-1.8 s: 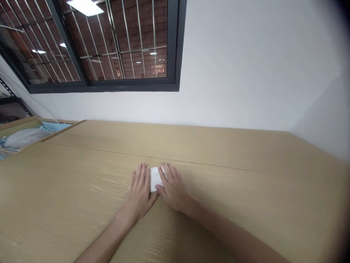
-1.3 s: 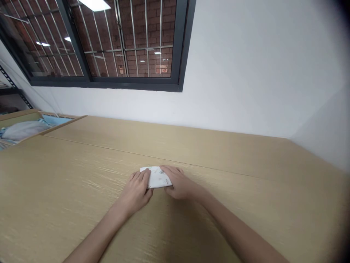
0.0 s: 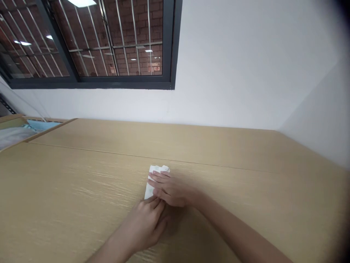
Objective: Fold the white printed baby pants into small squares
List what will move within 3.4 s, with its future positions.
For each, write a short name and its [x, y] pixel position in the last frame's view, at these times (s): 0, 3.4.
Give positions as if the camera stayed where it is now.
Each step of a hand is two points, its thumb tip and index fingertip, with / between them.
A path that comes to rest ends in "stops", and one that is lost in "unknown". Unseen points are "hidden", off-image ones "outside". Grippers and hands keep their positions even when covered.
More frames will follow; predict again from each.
white printed baby pants: [156, 183] [122, 258]
right hand: [155, 191]/[146, 182] [165, 189]/[164, 183]

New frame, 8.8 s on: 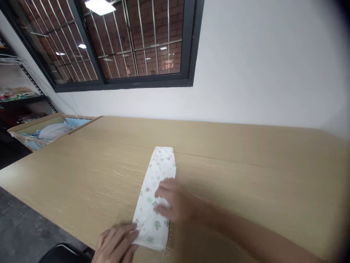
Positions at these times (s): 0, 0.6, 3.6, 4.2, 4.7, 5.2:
white printed baby pants: [156, 194] [157, 193] [167, 185] [168, 193] [168, 186] [166, 176]
right hand: [156, 207]/[157, 199] [162, 242]/[162, 245] [156, 218]/[145, 202] [164, 179]/[157, 167] [184, 212]/[178, 202] [176, 165]/[178, 172]

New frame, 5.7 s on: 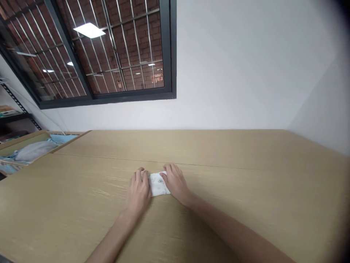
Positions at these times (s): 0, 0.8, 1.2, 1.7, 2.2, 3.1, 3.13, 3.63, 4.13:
left hand: [145, 182]/[148, 175] [146, 186]/[141, 174] [152, 189]/[150, 180] [143, 182]/[145, 178] [156, 193]/[154, 183] [170, 216]/[173, 194] [169, 214]/[173, 194] [153, 187]/[149, 194] [154, 189]/[152, 194]
right hand: [163, 171]/[163, 171] [156, 187]/[155, 173] [156, 201]/[153, 178] [163, 176]/[159, 166] [170, 160]/[170, 155] [164, 178]/[157, 169] [164, 177]/[158, 169] [165, 177]/[164, 170] [165, 178]/[162, 174]

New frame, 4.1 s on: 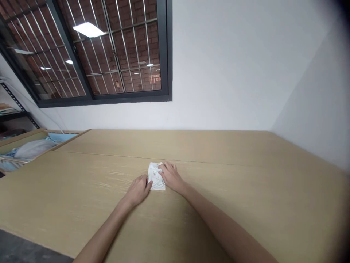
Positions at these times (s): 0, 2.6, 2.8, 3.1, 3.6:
white printed baby pants: [157, 176] outside [148, 239] [164, 217] [166, 196]
right hand: [160, 172]/[158, 169] outside [195, 221]/[185, 214] [191, 185]/[187, 188] [186, 159]/[181, 160]

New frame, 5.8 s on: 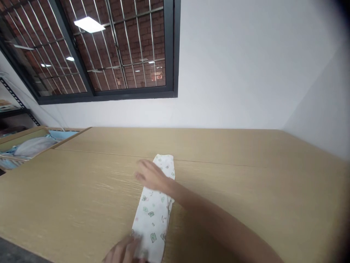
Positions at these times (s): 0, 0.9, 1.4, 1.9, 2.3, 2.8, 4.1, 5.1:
white printed baby pants: [156, 205] [155, 207] [174, 208] [176, 207] [177, 204] [184, 209] [175, 186] [176, 190]
right hand: [136, 173]/[137, 166] [154, 172]/[153, 162] [164, 167]/[160, 158] [184, 251]/[175, 228] [196, 259]/[182, 259] [206, 250]/[200, 255] [164, 212]/[153, 199] unknown

